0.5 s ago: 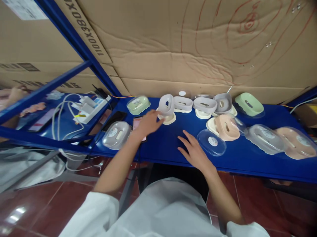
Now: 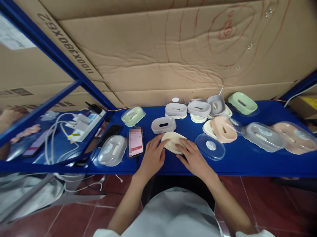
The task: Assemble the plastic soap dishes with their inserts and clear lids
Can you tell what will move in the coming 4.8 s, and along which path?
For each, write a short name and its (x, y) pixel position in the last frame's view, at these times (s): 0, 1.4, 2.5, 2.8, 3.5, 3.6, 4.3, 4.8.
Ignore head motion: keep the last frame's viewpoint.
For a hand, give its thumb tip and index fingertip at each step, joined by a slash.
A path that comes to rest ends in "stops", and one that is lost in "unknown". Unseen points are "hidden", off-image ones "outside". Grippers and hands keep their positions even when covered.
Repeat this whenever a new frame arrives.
grey slotted insert: (163, 124) (175, 150) (174, 151) (174, 151) (157, 125) (154, 119) (148, 117) (148, 117)
cream soap dish base: (173, 142) (175, 158) hidden hidden hidden hidden hidden hidden
clear lid with sticker: (210, 147) hidden (175, 149) (174, 149) (157, 123) (153, 117) (148, 115) (148, 115)
grey slotted insert: (176, 109) (176, 109) (176, 109) (176, 109) (176, 109) (176, 109) (185, 120) (169, 147)
cream soap dish base: (176, 117) (176, 117) (176, 117) (176, 117) (176, 117) (176, 117) (175, 132) (172, 157)
left hand: (162, 147)/(169, 138) (172, 163)/(171, 150) (174, 163)/(167, 144) (173, 164)/(168, 144) (156, 133)/(150, 127) (155, 127)/(148, 120) (170, 140)/(174, 137) (166, 160)/(168, 150)
right hand: (179, 155)/(175, 146) (193, 159)/(185, 148) (186, 160)/(176, 151) (185, 162)/(177, 150) (184, 156)/(177, 143) (182, 146)/(176, 135) (191, 125)/(189, 122) (179, 159)/(172, 156)

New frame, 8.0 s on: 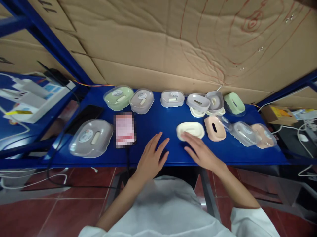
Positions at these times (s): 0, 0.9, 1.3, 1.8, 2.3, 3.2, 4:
peach slotted insert: (215, 128) (174, 139) (175, 141) (172, 142) (175, 144) (163, 114) (163, 114)
cream soap dish base: (190, 131) (172, 150) (175, 150) hidden hidden hidden hidden
clear lid with sticker: (226, 123) (226, 123) (206, 131) (173, 139) (175, 142) (163, 111) (163, 111)
grey slotted insert: (198, 102) (198, 102) (198, 102) (198, 102) (198, 102) (194, 111) (176, 137)
cream soap dish base: (197, 113) (197, 113) (197, 113) (197, 113) (197, 113) hidden (190, 137)
left hand: (168, 152)/(170, 140) (168, 152)/(171, 142) (169, 152)/(170, 143) (171, 152)/(165, 133) (171, 154)/(167, 134) (167, 148)/(167, 135) (171, 153)/(175, 145)
right hand: (188, 145)/(183, 135) (182, 154)/(172, 148) (203, 136)/(205, 125) (172, 153)/(170, 138) (177, 155)/(173, 144) (194, 120)/(191, 116) (192, 148)/(195, 134)

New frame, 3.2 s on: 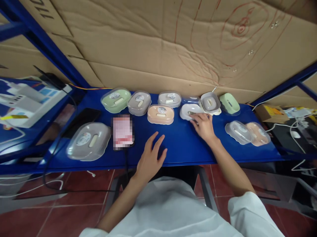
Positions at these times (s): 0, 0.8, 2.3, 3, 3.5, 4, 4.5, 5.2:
grey slotted insert: (191, 112) (173, 138) (175, 136) (173, 139) (175, 142) (174, 143) (177, 145) (181, 106)
cream soap dish base: hidden (188, 137) (176, 146) hidden hidden hidden hidden hidden
clear lid with sticker: hidden (191, 103) (189, 103) (174, 137) (176, 141) (175, 142) (177, 144) (181, 104)
cream soap dish base: (213, 111) (213, 111) (213, 111) (213, 111) (213, 111) (213, 111) (213, 111) (190, 124)
left hand: (165, 149)/(164, 135) (169, 153)/(173, 146) (170, 147)/(170, 137) (169, 148)/(163, 130) (171, 151)/(167, 132) (170, 152)/(167, 133) (172, 154)/(169, 134) (169, 151)/(171, 138)
right hand: (191, 121)/(188, 117) (190, 148)/(192, 134) (190, 115)/(189, 105) (179, 151)/(173, 139) (181, 155)/(174, 143) (181, 156)/(174, 144) (184, 157)/(180, 145) (204, 116)/(204, 112)

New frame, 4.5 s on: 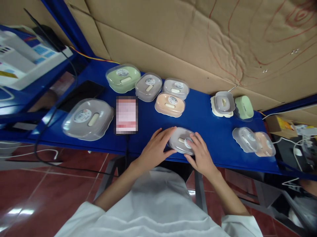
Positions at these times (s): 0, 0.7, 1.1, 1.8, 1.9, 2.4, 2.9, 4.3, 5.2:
grey slotted insert: (182, 141) (208, 102) stops
clear lid with sticker: (183, 140) (197, 97) stops
grey slotted insert: (224, 102) (225, 105) (192, 137) (210, 128) (204, 128) (179, 139) (178, 138) (178, 139) (177, 141)
cream soap dish base: (222, 113) (198, 121) (184, 126) (173, 137) (174, 138) (175, 148) (176, 147) (176, 149) hidden
clear lid with sticker: hidden hidden hidden hidden hidden hidden hidden (203, 130) (179, 139)
green slotted insert: (244, 107) (244, 107) (244, 107) (244, 107) (244, 107) (244, 107) (244, 106) (217, 103) (217, 103)
left hand: (175, 149)/(178, 129) (174, 146)/(178, 133) (175, 149)/(184, 138) (165, 149)/(167, 146) (166, 149)/(168, 145) (169, 150)/(174, 143) (170, 149)/(174, 142) (169, 149)/(171, 144) (169, 151)/(170, 131)
right hand: (187, 154)/(186, 142) (216, 116)/(216, 111) (200, 154)/(195, 149) (210, 137)/(210, 128) (202, 140)/(200, 131) (193, 148)/(189, 138) (240, 115)/(249, 110) (208, 135)/(210, 125) (184, 155)/(179, 146)

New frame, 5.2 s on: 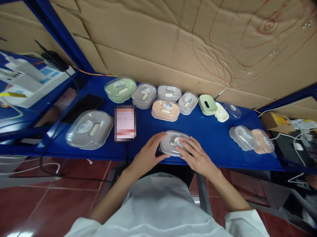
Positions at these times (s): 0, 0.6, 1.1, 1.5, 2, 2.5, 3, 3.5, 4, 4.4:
grey slotted insert: (174, 144) (188, 118) (181, 98) stops
clear lid with sticker: (176, 142) (189, 115) (183, 95) stops
green slotted insert: (208, 105) (208, 105) (207, 104) (199, 124) (178, 134) (178, 135) (176, 139) (177, 142) (177, 144) (181, 141)
cream soap dish base: (221, 113) (221, 113) (225, 113) (216, 118) (181, 145) hidden hidden hidden hidden hidden
clear lid with sticker: (232, 111) (232, 111) (232, 111) (232, 111) (232, 111) (232, 111) (211, 117) (179, 138) (177, 141) (183, 139)
left hand: (168, 154)/(167, 135) (166, 150)/(164, 132) (166, 151)/(170, 139) (170, 153)/(174, 142) (173, 148)/(175, 141) (172, 146)/(175, 140) (169, 149)/(171, 140) (170, 150)/(169, 132) (169, 151)/(170, 133) (164, 151)/(168, 137)
right hand: (183, 157)/(176, 148) (190, 131)/(193, 115) (211, 105)/(215, 100) (211, 126)/(210, 124) (194, 146)/(200, 130) (196, 137)/(192, 127) (207, 117)/(212, 112) (183, 151)/(179, 137) (178, 155)/(172, 145) (183, 152)/(181, 140)

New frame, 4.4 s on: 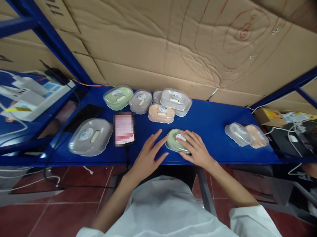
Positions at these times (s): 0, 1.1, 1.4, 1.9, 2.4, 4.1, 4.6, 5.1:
clear lid with sticker: (176, 98) (176, 98) (176, 98) (176, 98) (176, 98) (194, 92) hidden hidden
green slotted insert: (179, 142) (199, 119) (199, 119) (196, 120) stops
clear lid with sticker: (180, 139) (200, 117) (200, 117) (197, 117) (195, 118) hidden hidden hidden
grey soap dish with clear lid: (91, 137) (92, 135) (114, 129) (178, 130) (175, 128) (177, 131) stops
grey soap dish with clear lid: (238, 134) (215, 112) (208, 106) (210, 104) stops
left hand: (163, 151)/(165, 137) (105, 138)/(87, 129) (125, 139)/(111, 124) (177, 135)/(179, 124) (172, 141)/(177, 138) (159, 112)/(160, 108) (159, 121)/(166, 118) (160, 116)/(165, 112)
right hand: (181, 151)/(178, 140) (211, 110)/(218, 105) (212, 104)/(216, 100) (199, 121)/(198, 112) (200, 118)/(196, 111) (188, 94)/(186, 88) (181, 100)/(178, 97) (187, 104)/(186, 92)

